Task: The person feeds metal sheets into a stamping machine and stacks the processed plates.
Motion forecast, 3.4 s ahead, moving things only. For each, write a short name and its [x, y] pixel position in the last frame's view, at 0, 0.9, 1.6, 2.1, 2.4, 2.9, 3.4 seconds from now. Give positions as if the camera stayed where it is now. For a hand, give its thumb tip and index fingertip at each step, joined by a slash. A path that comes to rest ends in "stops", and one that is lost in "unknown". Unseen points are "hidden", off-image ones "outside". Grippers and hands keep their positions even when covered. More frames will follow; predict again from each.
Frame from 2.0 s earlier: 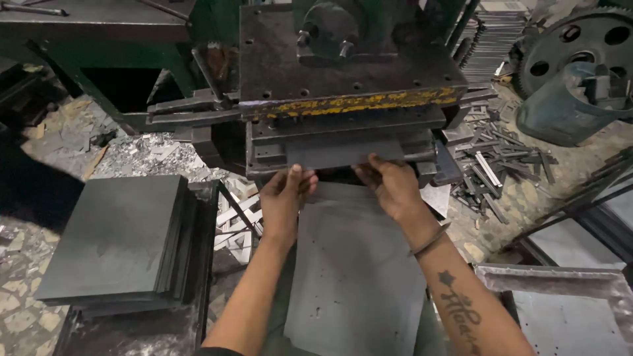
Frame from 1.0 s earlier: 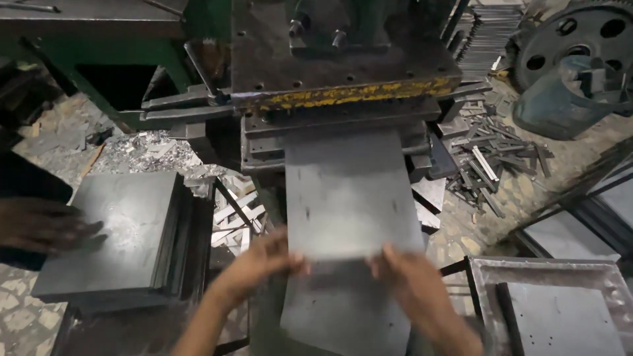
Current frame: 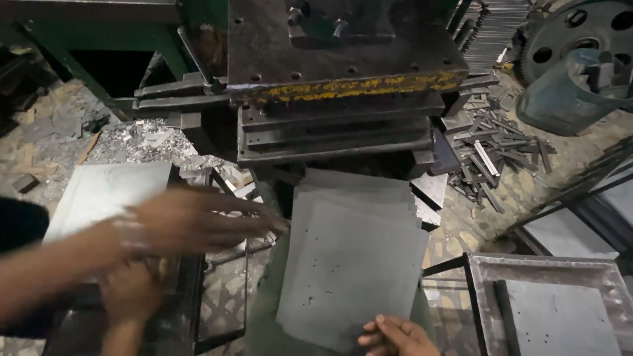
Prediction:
left hand: [192, 267]/[206, 233] [278, 319]/[305, 311] [261, 331]/[287, 311] [309, 255]/[299, 244] [307, 246]/[302, 239] [304, 231]/[305, 228] [306, 228]/[308, 231]
right hand: [382, 318]/[372, 329] [449, 285]/[434, 284] [403, 308]/[410, 292] [411, 305]/[413, 292] [406, 291]/[414, 276] [420, 275]/[424, 263] [429, 272]/[430, 262]

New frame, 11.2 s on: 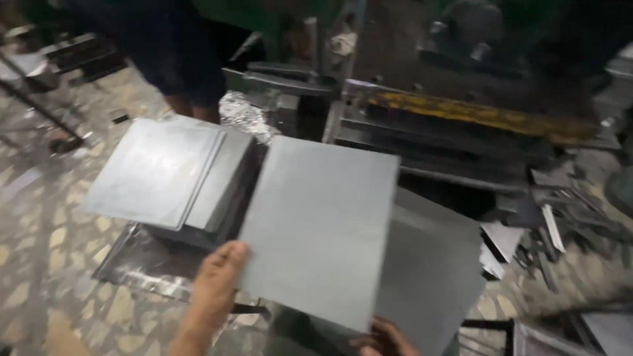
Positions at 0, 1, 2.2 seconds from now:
grey metal sheet: [318, 232] [420, 158] [427, 161]
left hand: [240, 248]/[251, 252] [375, 158]/[380, 162] [384, 162]/[388, 174]
right hand: [368, 334]/[373, 322] [454, 176]/[448, 178] [464, 179]/[458, 181]

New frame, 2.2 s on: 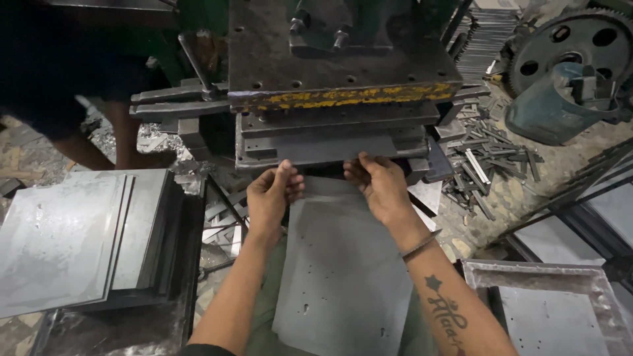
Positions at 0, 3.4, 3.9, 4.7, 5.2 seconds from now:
grey metal sheet: [334, 146] [342, 279] stops
grey metal sheet: [59, 245] [90, 257] [62, 262] [287, 200] [326, 151]
left hand: [285, 163]/[295, 173] [11, 348]/[20, 350] outside [227, 252]/[219, 233] [274, 177]/[279, 171]

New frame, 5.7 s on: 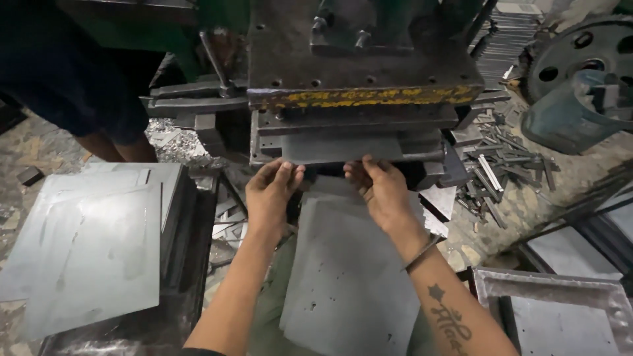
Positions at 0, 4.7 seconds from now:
grey metal sheet: [341, 146] [350, 300]
left hand: [287, 163]/[291, 161] [58, 334]/[74, 334]

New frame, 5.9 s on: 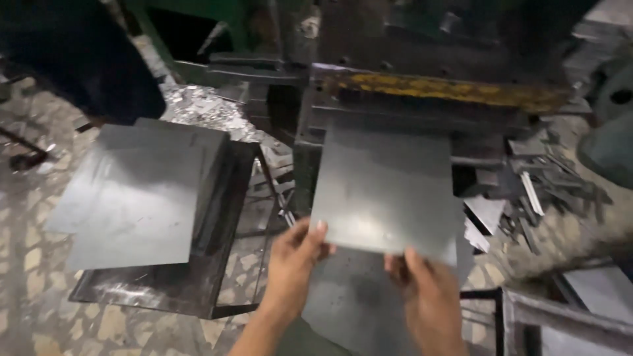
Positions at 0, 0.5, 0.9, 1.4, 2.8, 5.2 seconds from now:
grey metal sheet: [386, 190] [394, 142] [393, 142] [390, 142] [405, 144] [406, 259]
grey metal sheet: [136, 208] [136, 208] [136, 208] [136, 208] [136, 208] [292, 218]
left hand: [320, 225]/[329, 225] [341, 150]/[344, 156] [341, 151]/[344, 155] [337, 149]/[340, 154] [354, 147]/[357, 158] [216, 279]/[229, 254]
right hand: [411, 252]/[400, 249] [422, 156]/[416, 158] [422, 157]/[416, 158] [419, 155]/[411, 159] [436, 154]/[430, 156] unknown

